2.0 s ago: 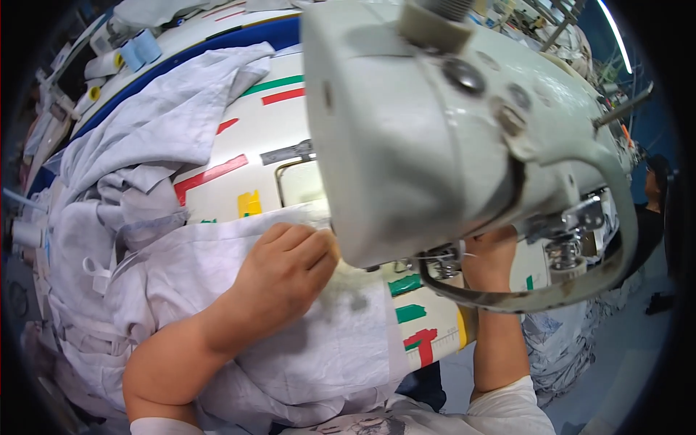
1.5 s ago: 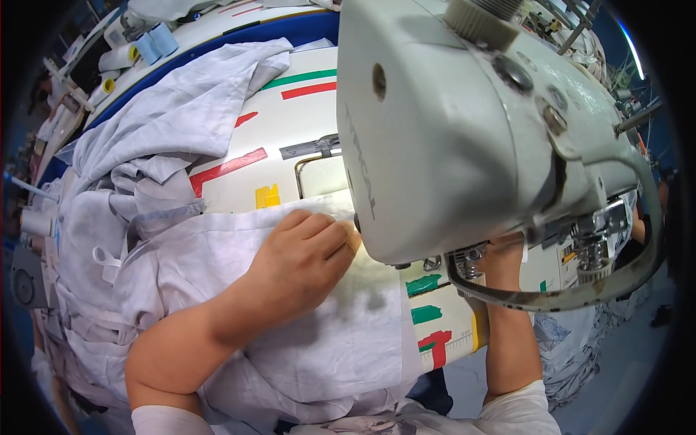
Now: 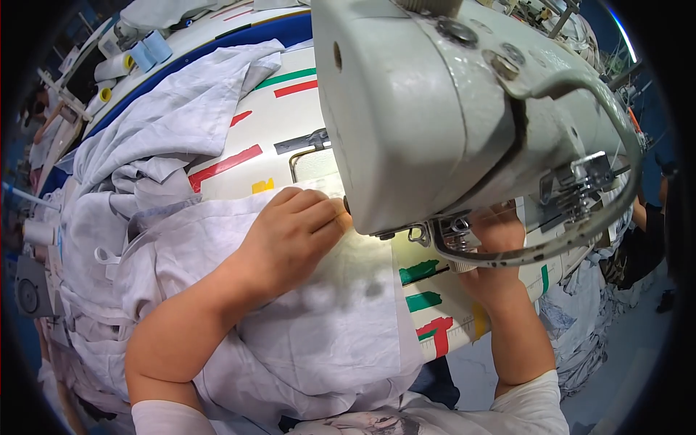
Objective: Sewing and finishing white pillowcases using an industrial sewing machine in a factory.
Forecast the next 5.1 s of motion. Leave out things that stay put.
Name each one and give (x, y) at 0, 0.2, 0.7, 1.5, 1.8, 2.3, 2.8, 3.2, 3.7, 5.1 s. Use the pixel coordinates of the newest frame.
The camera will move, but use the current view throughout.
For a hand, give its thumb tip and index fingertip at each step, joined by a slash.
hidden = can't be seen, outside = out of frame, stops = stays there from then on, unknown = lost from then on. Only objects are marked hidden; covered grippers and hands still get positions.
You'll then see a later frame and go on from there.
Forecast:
large white and pale grey fabric cover: (207, 250) (201, 258) (247, 331) outside outside outside (293, 422) (274, 399) (258, 326) (190, 221)
left hand: (332, 239)/(343, 225) (325, 238)/(342, 225) (363, 420)/(366, 413) outside unknown
right hand: (444, 236)/(446, 226) (453, 271)/(458, 265) (386, 403)/(398, 398) outside outside outside outside outside (406, 431)/(399, 428) (388, 342)/(396, 304)

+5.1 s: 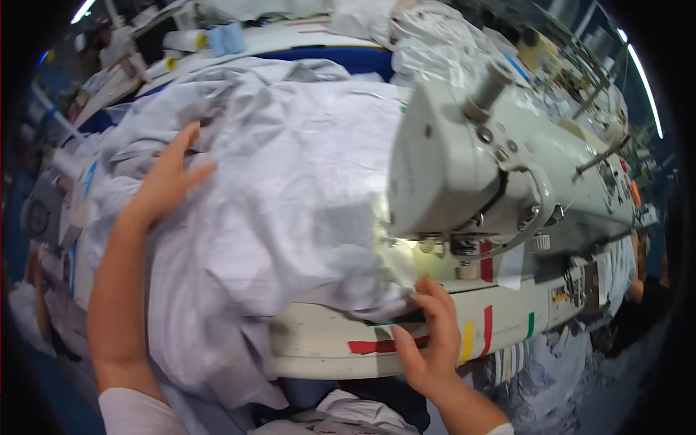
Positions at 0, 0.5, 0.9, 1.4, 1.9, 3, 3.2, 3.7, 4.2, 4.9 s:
large white and pale grey fabric cover: (266, 196) (141, 257) (62, 205) (176, 134) (117, 177) (265, 358) (278, 341) (286, 334) (357, 300) (318, 302)
left hand: (201, 170)/(192, 133) (185, 402)/(184, 380) unknown
right hand: (399, 333)/(414, 299) (273, 338)/(260, 332) outside outside/(277, 427) outside (378, 434)/(377, 398) outside/(324, 411) (351, 406)/(334, 378) outside (370, 387)/(357, 372)

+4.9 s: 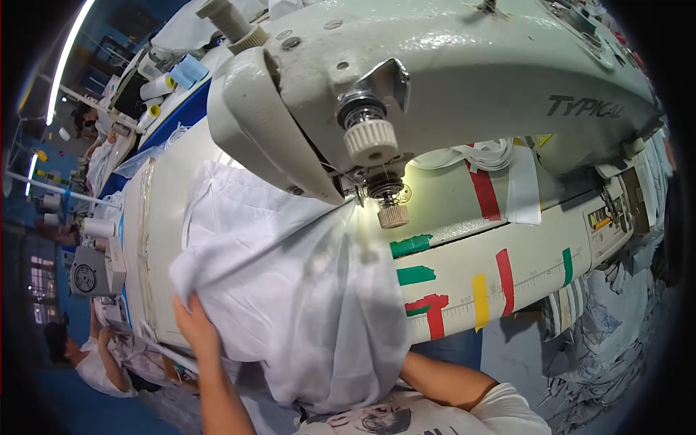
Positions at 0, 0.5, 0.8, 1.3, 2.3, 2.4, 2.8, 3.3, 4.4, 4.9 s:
large white and pale grey fabric cover: (299, 283) (255, 263) (290, 273) (262, 306) (293, 262) (297, 269) (304, 289) (287, 264) (280, 225) (272, 237)
left hand: (197, 287)/(191, 278) (192, 30)/(181, 21) (203, 261)/(198, 237) (81, 110)/(79, 96) (195, 187)/(179, 186) (187, 199)/(177, 199) (173, 196)/(167, 197) (173, 197)/(171, 204) (187, 143)/(184, 145) (189, 209)/(181, 208)
right hand: (368, 361)/(356, 346) (360, 398)/(348, 388) (346, 391)/(331, 364) outside (369, 373)/(379, 356) (360, 358)/(371, 343) (388, 433)/(383, 423) (389, 365)/(386, 358) (371, 372)/(361, 375) (361, 377)/(360, 383)

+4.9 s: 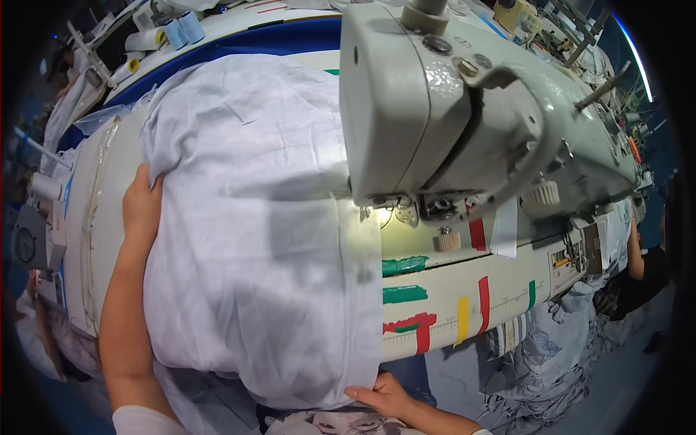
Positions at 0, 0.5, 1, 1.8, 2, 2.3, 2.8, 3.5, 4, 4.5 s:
large white and pale grey fabric cover: (261, 228) (248, 282) (219, 326) (270, 315) (260, 305) (262, 309) (253, 316) hidden (252, 337) (240, 307)
left hand: (160, 176)/(149, 173) (116, 318)/(113, 317) unknown
right hand: (349, 391)/(344, 396) (340, 406)/(339, 416) outside outside outside/(365, 434) outside outside unknown

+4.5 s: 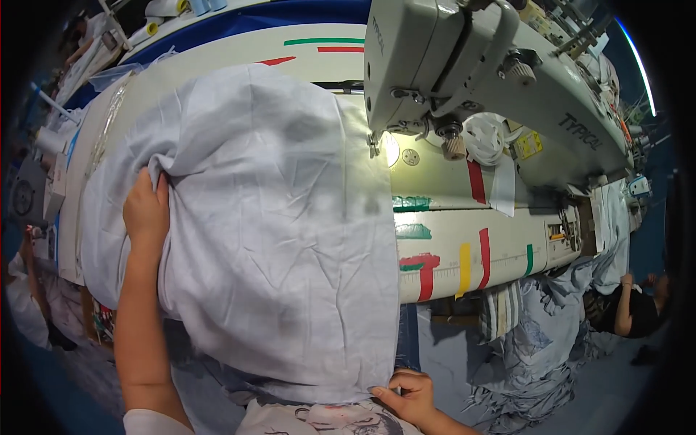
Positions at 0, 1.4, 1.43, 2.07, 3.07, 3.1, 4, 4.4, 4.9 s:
large white and pale grey fabric cover: (266, 234) (260, 205) (263, 210) (241, 261) (259, 181) (266, 188) (283, 208) (302, 211) (292, 222)
left hand: (160, 175)/(150, 173) (129, 230)/(113, 204) (136, 230)/(123, 206) (127, 206)/(123, 205) outside (172, 21)/(179, 28) (143, 134)/(132, 141) (185, 199)/(178, 186) (116, 154)/(134, 157)
right hand: (371, 390)/(386, 393) (340, 373)/(350, 355) (338, 377)/(345, 361) (278, 400)/(281, 395) (431, 364)/(436, 351) (434, 340)/(442, 324) (400, 311)/(403, 301) (381, 331)/(391, 319) (392, 385)/(411, 386)

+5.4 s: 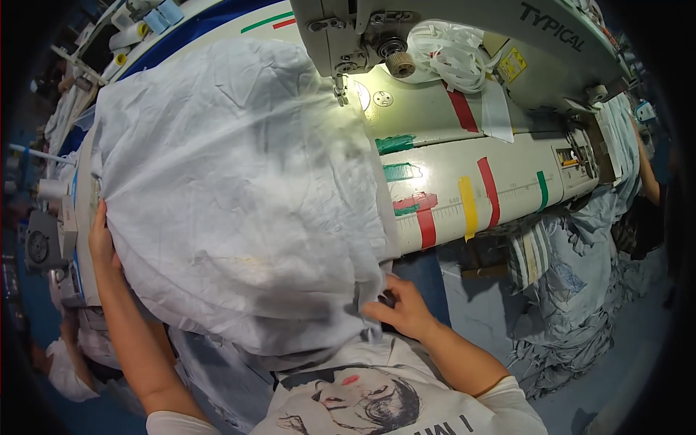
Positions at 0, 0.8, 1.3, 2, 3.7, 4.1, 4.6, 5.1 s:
large white and pale grey fabric cover: (245, 201) (263, 223) (250, 208) (245, 149) (234, 180) (227, 206) (227, 236) (217, 380)
left hand: (103, 198)/(120, 193) (104, 202)/(120, 196) (118, 195)/(121, 201) (136, 107)/(135, 116) (125, 163)/(118, 145) (106, 199)/(98, 199) (294, 361)/(291, 341) outside/(147, 419)
right hand: (363, 306)/(360, 287) (394, 412)/(390, 394) (395, 362)/(397, 377) (355, 291)/(358, 298) (382, 376)/(378, 377) (356, 375)/(371, 372) (371, 347)/(361, 330) outside

